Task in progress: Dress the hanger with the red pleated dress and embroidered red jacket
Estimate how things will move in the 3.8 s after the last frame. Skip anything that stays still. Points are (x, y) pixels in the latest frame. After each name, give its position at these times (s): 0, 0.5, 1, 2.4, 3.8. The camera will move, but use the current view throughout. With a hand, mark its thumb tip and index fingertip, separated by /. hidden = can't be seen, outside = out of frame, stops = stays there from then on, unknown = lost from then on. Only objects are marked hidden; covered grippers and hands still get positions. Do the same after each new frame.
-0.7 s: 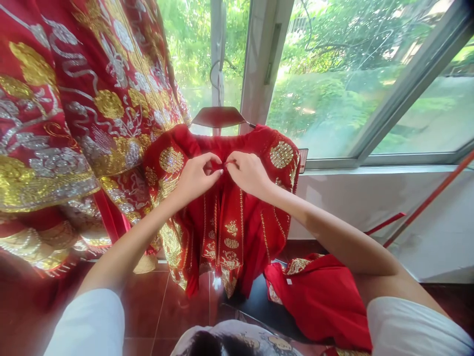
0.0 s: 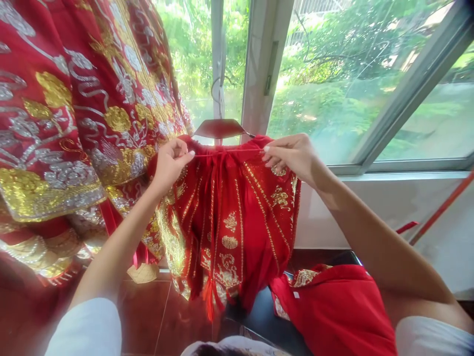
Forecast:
left hand: (193, 154)/(184, 156) (191, 155)/(193, 157) (224, 157)/(217, 159) (205, 155)/(201, 158) (199, 155)/(195, 156)
right hand: (265, 150)/(264, 156) (244, 177)/(241, 180) (224, 152)/(215, 160) (231, 161)/(230, 161) (258, 150)/(266, 162)

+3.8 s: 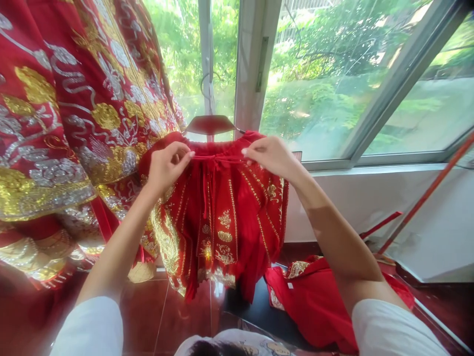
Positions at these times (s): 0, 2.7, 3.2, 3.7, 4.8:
red pleated dress with drawstring: (218, 210) (214, 232) stops
gold-embroidered red jacket: (322, 302) (369, 305) (327, 309) (180, 312) (115, 271)
left hand: (191, 153)/(187, 154) (332, 264)/(332, 262) unknown
right hand: (247, 147)/(255, 158) (455, 280)/(457, 287) (410, 282)/(428, 301) (196, 322)/(172, 257) (149, 154)/(159, 161)

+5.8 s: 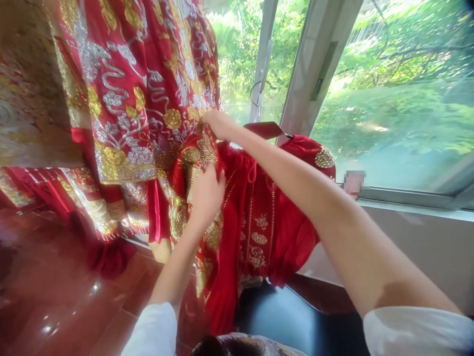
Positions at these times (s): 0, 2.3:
gold-embroidered red jacket: (200, 222) (215, 202)
left hand: (214, 171)/(210, 170) (245, 142)/(238, 123)
right hand: (209, 124)/(201, 127) (267, 136)/(277, 141)

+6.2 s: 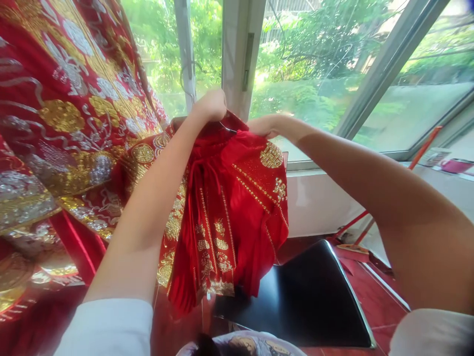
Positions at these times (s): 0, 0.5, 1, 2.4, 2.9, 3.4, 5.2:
gold-embroidered red jacket: (159, 198) (163, 189) (191, 178) (181, 204) (200, 203) (209, 200) (203, 204)
left hand: (227, 119)/(225, 118) (228, 114)/(225, 113) (246, 96)/(229, 105) (236, 184)/(227, 194) (172, 120)/(157, 135) (151, 151)/(148, 157) (208, 216)/(214, 218)

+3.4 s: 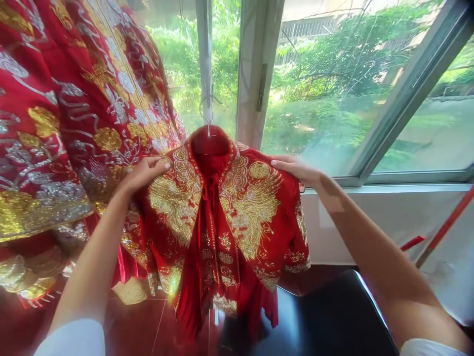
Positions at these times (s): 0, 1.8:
left hand: (172, 165)/(169, 170) (219, 229)/(225, 232)
right hand: (266, 164)/(255, 168) (210, 221)/(207, 193)

